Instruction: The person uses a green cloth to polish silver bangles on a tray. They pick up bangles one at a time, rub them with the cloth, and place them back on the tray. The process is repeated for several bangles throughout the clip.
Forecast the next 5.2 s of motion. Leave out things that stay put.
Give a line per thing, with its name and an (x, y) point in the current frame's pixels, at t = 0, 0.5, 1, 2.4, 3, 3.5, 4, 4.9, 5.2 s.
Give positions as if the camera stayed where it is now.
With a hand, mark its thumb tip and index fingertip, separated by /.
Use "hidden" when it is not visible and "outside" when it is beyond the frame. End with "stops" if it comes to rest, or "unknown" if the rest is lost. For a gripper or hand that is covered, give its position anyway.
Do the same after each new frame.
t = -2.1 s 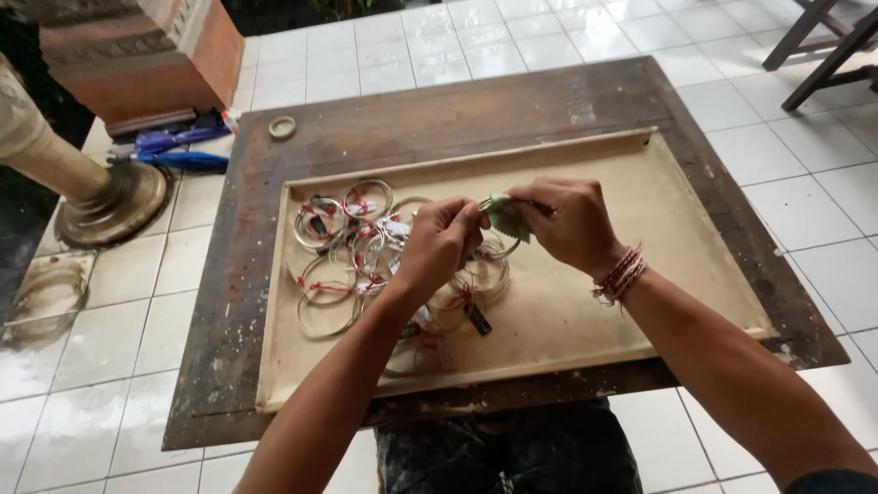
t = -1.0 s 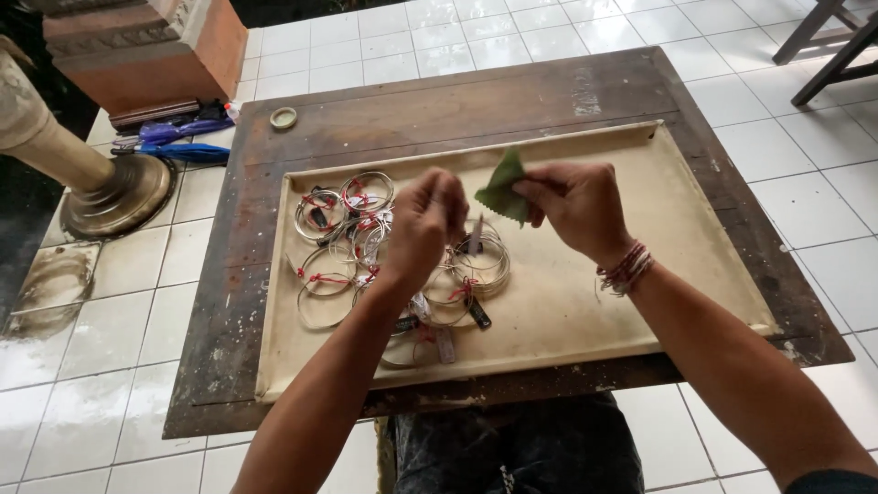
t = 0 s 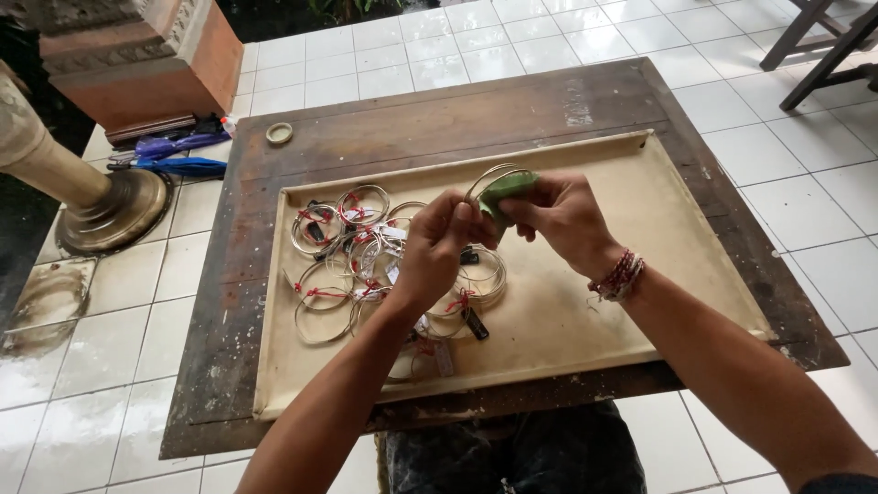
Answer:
green polishing cloth: (506, 193) (499, 199) (497, 200) (497, 203) (501, 200) (495, 218) (510, 192) (499, 200) (502, 201)
bunch of silver bangles with tag: (495, 196) (490, 199) (489, 202) (490, 207) (493, 213) (494, 237) (499, 197) (498, 218) (498, 209)
left hand: (465, 204)/(481, 218) (464, 203)/(480, 225) (464, 202)/(478, 225) (472, 206)/(487, 232) (481, 216)/(494, 237) (478, 213)/(492, 237) (484, 210)/(509, 230) (490, 223)/(503, 244) (489, 217)/(502, 241)
right hand: (495, 203)/(497, 197) (494, 206)/(494, 210) (500, 203)/(500, 206) (501, 201)/(503, 203) (507, 193)/(506, 194) (504, 208)/(492, 206) (521, 175)/(517, 179) (510, 185)/(501, 185) (515, 189)/(504, 185)

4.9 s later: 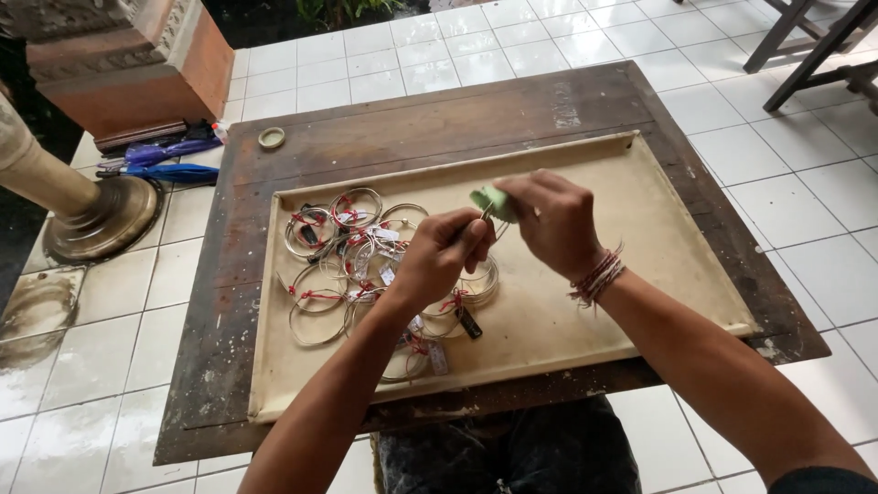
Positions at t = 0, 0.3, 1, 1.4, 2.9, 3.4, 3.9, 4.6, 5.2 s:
bunch of silver bangles with tag: (491, 220) (491, 211) (490, 216) (488, 222) (482, 234) (481, 232) (480, 236) (483, 212) (482, 206)
right hand: (502, 187)/(494, 186) (508, 190)/(497, 187) (503, 184)/(492, 184) (490, 196)/(478, 193) (488, 206)/(483, 204) (491, 204)/(482, 202) (491, 203)/(485, 196) (497, 188)/(495, 191) (501, 180)/(500, 177)

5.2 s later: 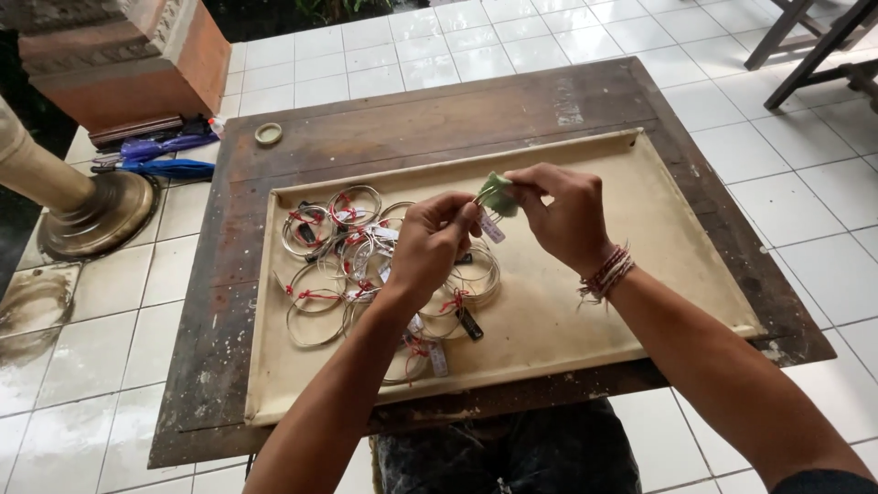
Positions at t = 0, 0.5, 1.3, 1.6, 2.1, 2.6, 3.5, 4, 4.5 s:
green polishing cloth: (498, 195) (485, 210) (485, 215) (501, 200) (503, 216) (497, 227) (499, 220) (501, 214) (500, 208)
bunch of silver bangles with tag: (487, 206) (486, 223) (485, 228) (477, 210) (483, 219) (491, 240) (492, 233) (489, 222) (486, 215)
left hand: (472, 207)/(487, 208) (478, 211)/(489, 226) (477, 215)/(488, 227) (451, 202)/(468, 205) (465, 211)/(478, 219) (478, 216)/(485, 234) (479, 212)/(484, 231) (471, 211)/(482, 227) (467, 207)/(481, 217)
right hand: (507, 180)/(505, 176) (495, 203)/(491, 211) (495, 209)/(486, 210) (511, 191)/(508, 184) (505, 203)/(504, 200) (492, 209)/(487, 214) (497, 199)/(493, 209) (501, 195)/(501, 200) (505, 194)/(509, 193)

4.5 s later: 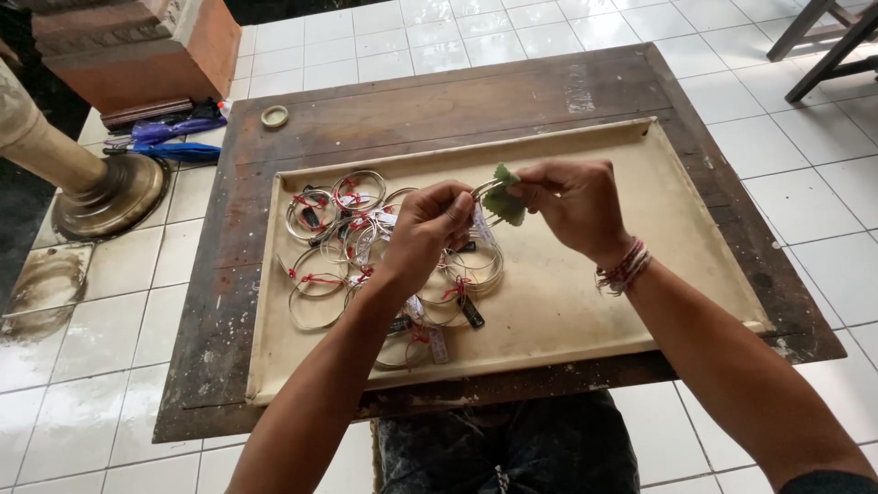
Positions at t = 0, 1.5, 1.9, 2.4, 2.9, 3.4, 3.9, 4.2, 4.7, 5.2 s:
green polishing cloth: (503, 198) (506, 203) (506, 201) (505, 196) (512, 229) (521, 243) (537, 235) (524, 243) (522, 241) (531, 211)
bunch of silver bangles with tag: (488, 204) (492, 213) (491, 211) (484, 198) (486, 223) (491, 238) (501, 227) (494, 240) (495, 235) (494, 201)
left hand: (469, 197)/(484, 207) (476, 195)/(489, 212) (474, 192)/(489, 206) (466, 189)/(481, 198) (486, 210)/(497, 209) (495, 227)/(504, 231) (488, 220)/(502, 223) (489, 229)/(504, 236) (491, 229)/(502, 236) (468, 191)/(484, 198)
right hand: (508, 184)/(513, 183) (504, 185)/(506, 191) (505, 181)/(507, 188) (512, 179)/(514, 177) (496, 218)/(496, 228) (495, 234)/(499, 244) (521, 223)/(520, 231) (508, 233)/(509, 243) (505, 228)/(506, 238) (527, 195)/(517, 205)

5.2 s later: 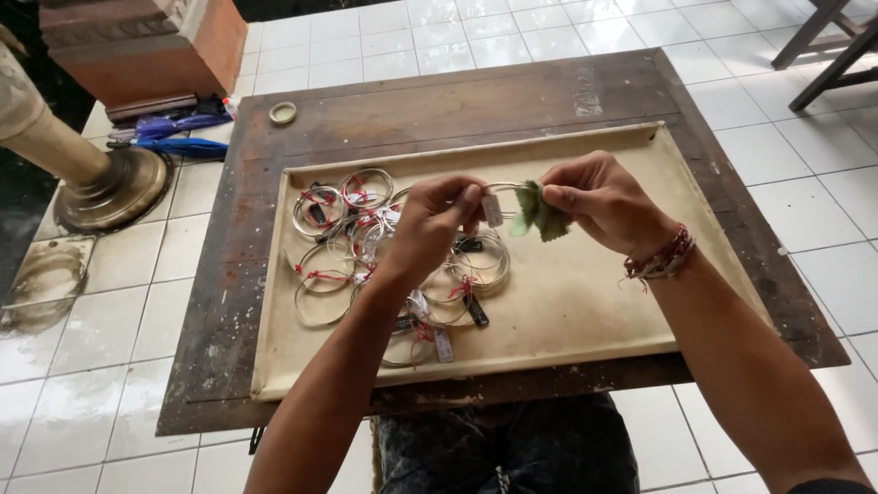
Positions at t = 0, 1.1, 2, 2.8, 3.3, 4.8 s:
green polishing cloth: (540, 211) (515, 221) (529, 239) (538, 242) (533, 246) (533, 233)
bunch of silver bangles with tag: (503, 200) (504, 233) (498, 230) (508, 229) (507, 232) (500, 216)
left hand: (478, 190)/(494, 197) (496, 198)/(498, 239) (498, 208)/(498, 231) (510, 212)/(510, 235) (505, 221)/(508, 233) (493, 190)/(500, 217)
right hand: (537, 195)/(526, 206) (498, 205)/(501, 209) (513, 219)/(512, 236) (518, 224)/(519, 239) (518, 236)/(516, 242) (519, 214)/(516, 222)

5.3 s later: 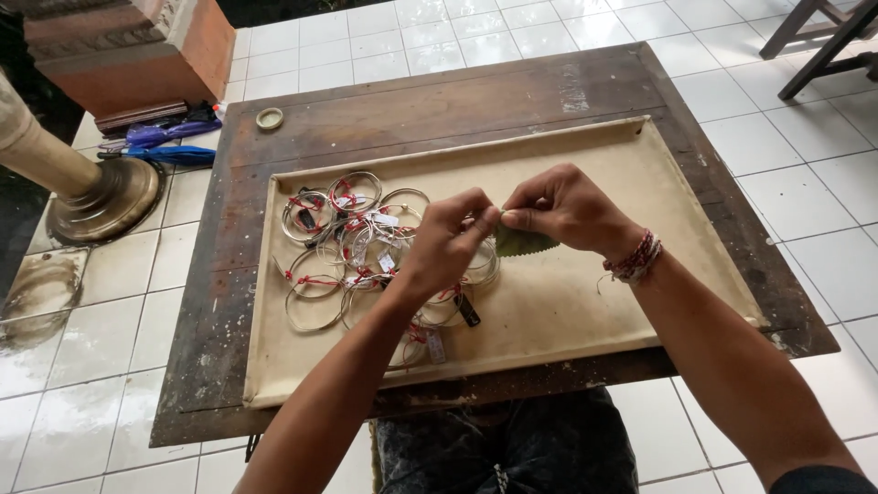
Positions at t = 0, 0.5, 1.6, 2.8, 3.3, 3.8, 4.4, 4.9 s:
left hand: (497, 211)/(500, 225) (498, 206)/(496, 231) (480, 201)/(485, 231) (501, 215)/(496, 232) (487, 205)/(490, 228) (481, 202)/(488, 227) (494, 217)/(492, 232) (497, 213)/(497, 229)

